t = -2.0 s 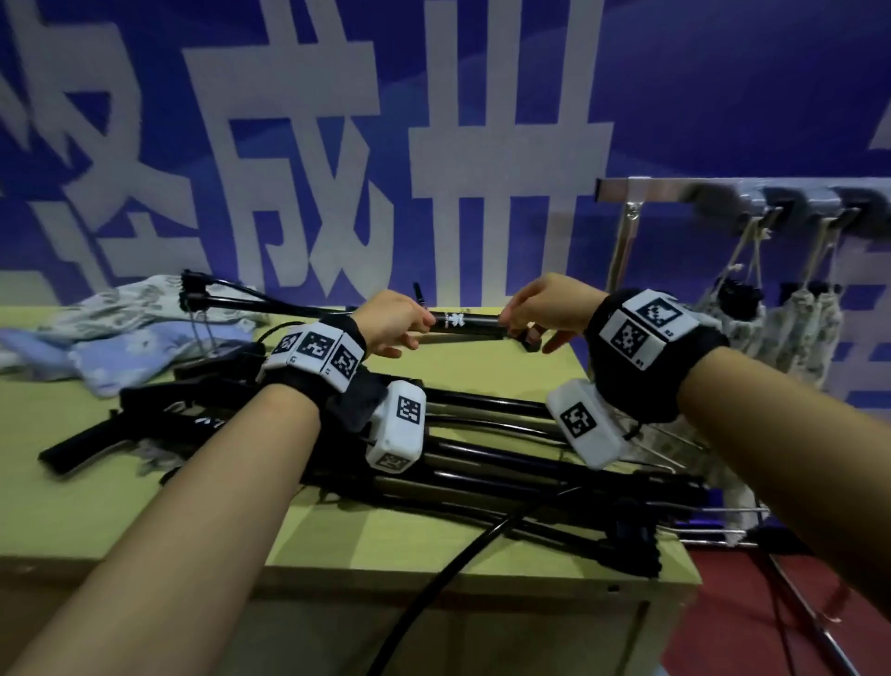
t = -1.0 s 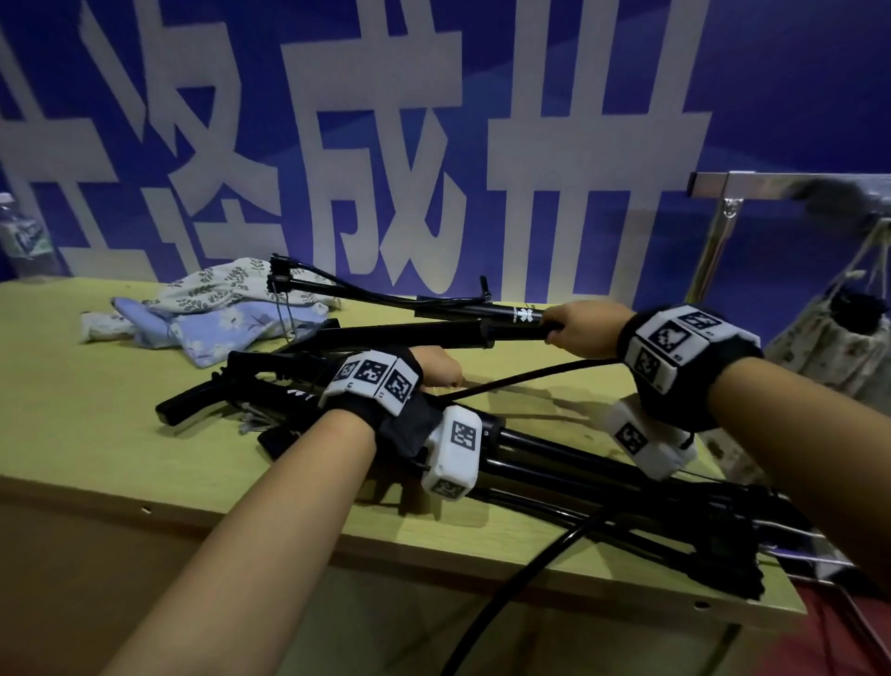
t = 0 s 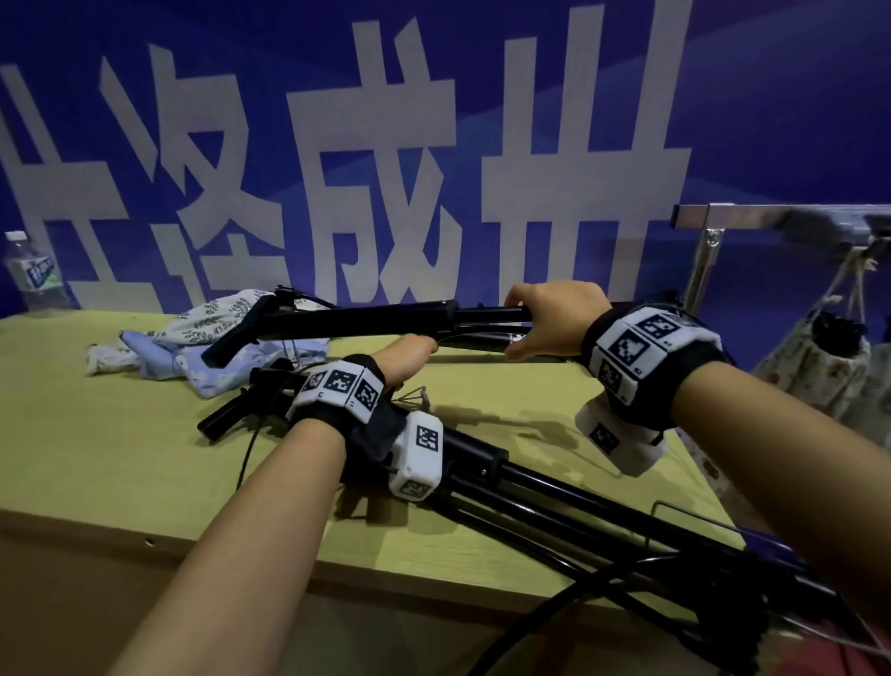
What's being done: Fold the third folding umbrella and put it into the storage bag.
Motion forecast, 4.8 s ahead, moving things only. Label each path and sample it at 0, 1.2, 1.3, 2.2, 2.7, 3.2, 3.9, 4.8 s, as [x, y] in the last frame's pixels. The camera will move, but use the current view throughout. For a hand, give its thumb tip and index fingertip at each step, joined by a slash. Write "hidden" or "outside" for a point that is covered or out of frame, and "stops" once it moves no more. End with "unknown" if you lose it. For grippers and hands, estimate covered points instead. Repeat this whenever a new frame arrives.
black hand pump with T-handle and hose: [432, 316] [393, 227] [398, 219] [484, 243] [508, 309] [508, 310] [479, 309] [473, 314]
left hand: [431, 347]/[431, 354] [347, 313]/[339, 315] [344, 278]/[344, 295] [382, 200]/[398, 212] [417, 276]/[430, 284] [426, 279]/[435, 278] [396, 290]/[390, 282] [396, 297]/[395, 292]
right hand: [498, 344]/[507, 309] [485, 223]/[482, 229] [491, 212]/[488, 219] [586, 255]/[577, 254] [612, 320]/[602, 307] [623, 334]/[624, 302] [634, 290]/[680, 277] [653, 288]/[694, 303]

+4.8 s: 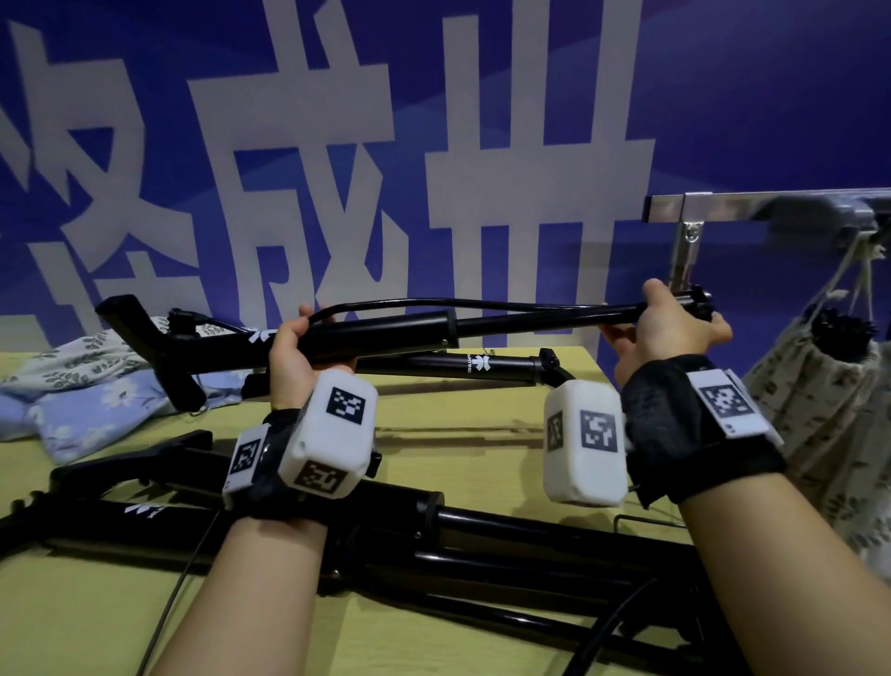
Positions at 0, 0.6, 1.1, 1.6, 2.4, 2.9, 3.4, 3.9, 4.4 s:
black hand pump with T-handle and hose: [415, 332] [417, 330] [413, 333] [426, 324] [426, 355] [415, 358] [405, 358] stops
left hand: [315, 315]/[312, 307] [326, 315]/[323, 311] [334, 316]/[335, 316] [329, 303]/[335, 308] [269, 355]/[269, 363] [281, 344]/[291, 334] [291, 337]/[295, 324] [294, 337]/[299, 323] [303, 335]/[304, 327]
right hand: [635, 289]/[682, 306] [644, 287]/[683, 298] [629, 293]/[674, 300] [612, 293]/[655, 300] [627, 299]/[666, 294] [598, 311]/[640, 309] [560, 324]/[596, 325] [573, 331]/[579, 329] [584, 335]/[585, 332]

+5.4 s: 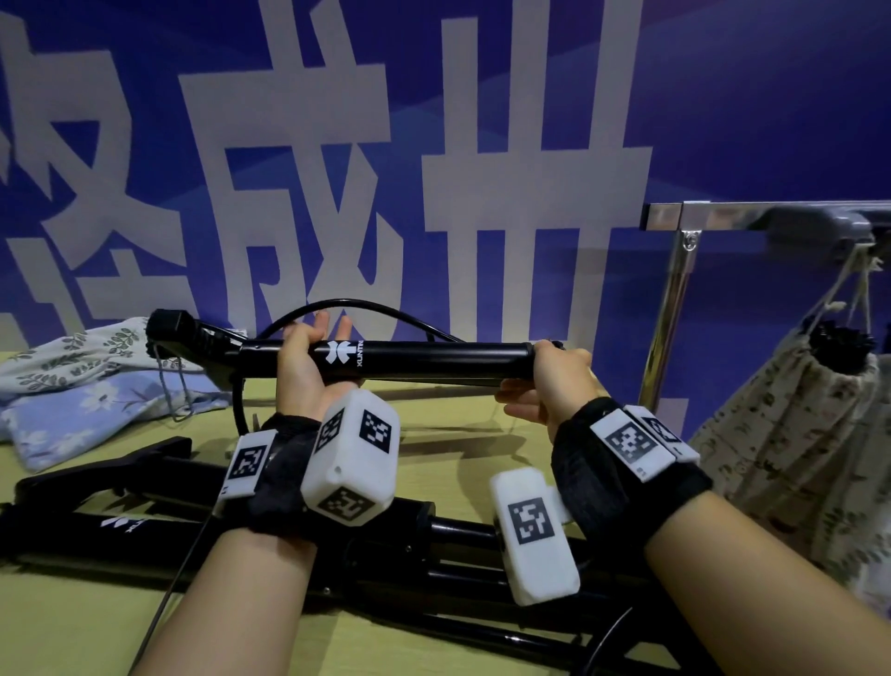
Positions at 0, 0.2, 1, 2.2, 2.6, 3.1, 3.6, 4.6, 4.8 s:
black hand pump with T-handle and hose: [411, 361] [411, 359] [431, 345] [482, 372] [490, 389] [526, 435] [527, 437] [552, 436] [550, 441]
left hand: [330, 329]/[310, 311] [328, 327]/[305, 308] [308, 307]/[329, 312] [381, 315]/[388, 305] [324, 320]/[362, 335] [406, 383]/[417, 384] [385, 368]/[420, 370] [415, 360]/[395, 355] [414, 371]/[396, 367]
right hand: [528, 345]/[529, 352] [535, 336]/[539, 345] [549, 342]/[556, 347] [455, 393]/[459, 360] [464, 391]/[468, 386] [469, 374]/[459, 369] [466, 381]/[457, 392] [473, 433]/[461, 402] [471, 436]/[462, 397]

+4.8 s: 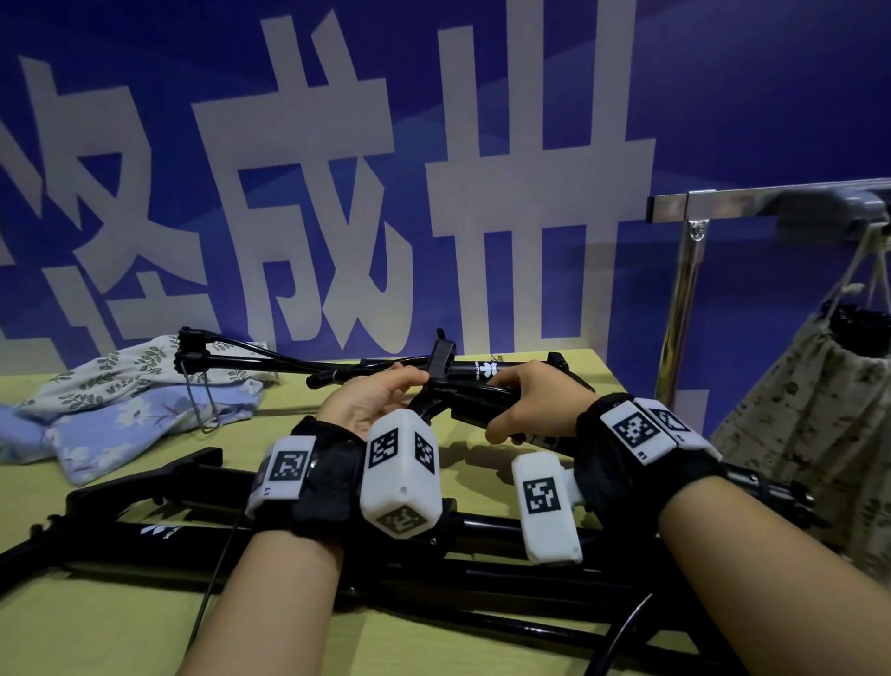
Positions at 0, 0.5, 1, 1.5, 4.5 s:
black hand pump with T-handle and hose: [564, 438] [563, 442] [563, 444] [561, 442] [583, 469]
left hand: [427, 375]/[410, 372] [426, 388]/[410, 380] [422, 394]/[404, 383] [385, 367]/[390, 363] [369, 380]/[374, 372]
right hand: [486, 435]/[475, 398] [484, 440]/[473, 405] [481, 442]/[471, 411] [478, 434]/[471, 409] [488, 364]/[483, 365]

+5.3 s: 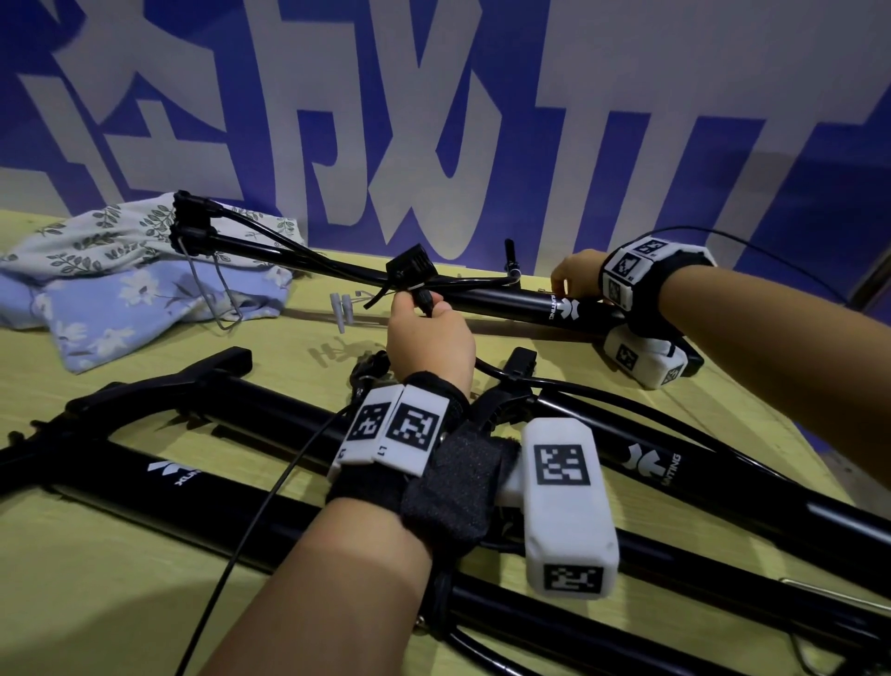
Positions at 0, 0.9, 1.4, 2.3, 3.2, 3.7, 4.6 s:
black hand pump with T-handle and hose: [724, 485] [737, 486] [887, 541] [817, 537] [795, 519] [788, 513] [791, 513]
small metal inflation needle: hidden [591, 216] [508, 240] [458, 282] [449, 292] [444, 315] [448, 320]
left hand: [432, 303]/[444, 296] [391, 293]/[421, 304] [409, 295]/[425, 282] [439, 300]/[462, 316] [427, 306]/[453, 321] [429, 321]/[447, 318] [416, 338]/[442, 335]
right hand: [571, 293]/[559, 291] [600, 224]/[592, 241] [516, 258]/[506, 271] [473, 284]/[466, 282] [459, 298]/[463, 305] [447, 305]/[474, 313] [457, 315]/[443, 311]

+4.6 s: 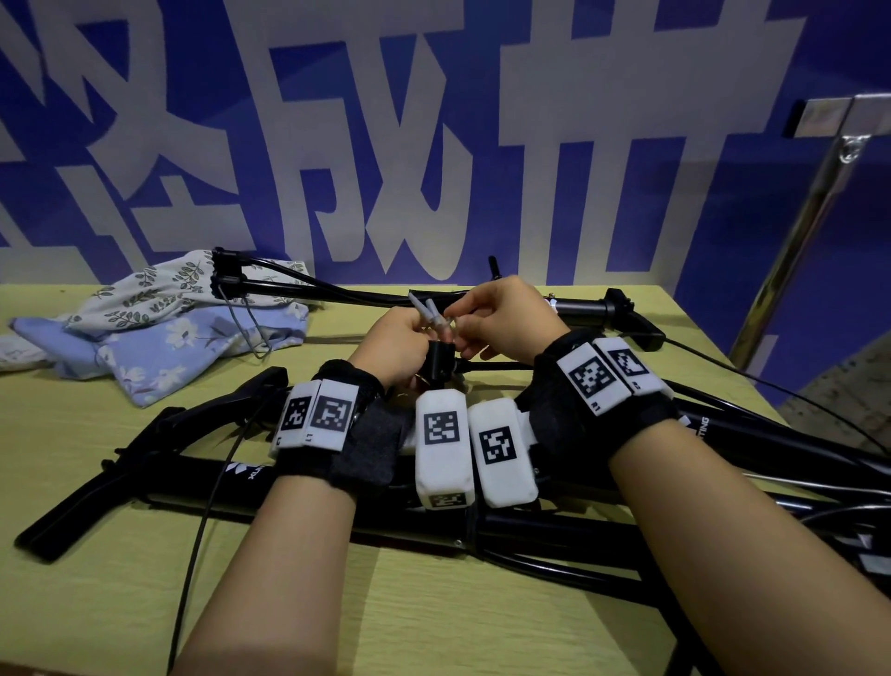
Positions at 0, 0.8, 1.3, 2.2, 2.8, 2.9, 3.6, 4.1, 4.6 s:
black hand pump with T-handle and hose: [738, 438] [793, 450] [679, 398] [707, 404] [707, 361] [708, 355] [733, 370] [742, 384] [742, 393]
small metal inflation needle: [450, 323] [406, 289] [390, 274] hidden hidden hidden hidden hidden hidden
left hand: [425, 342]/[446, 339] [401, 313]/[423, 317] [403, 286]/[414, 299] [429, 296]/[433, 301] [441, 283]/[479, 304] [445, 286]/[475, 289] [576, 336]/[590, 318] [574, 320]/[619, 334] [575, 314]/[609, 333]
right hand: [457, 318]/[445, 317] [492, 314]/[489, 310] [606, 413]/[589, 363] [606, 401]/[594, 377] [611, 347]/[611, 308] [616, 335]/[618, 287] [626, 305]/[652, 255] [584, 353]/[619, 268] [588, 362]/[621, 286]

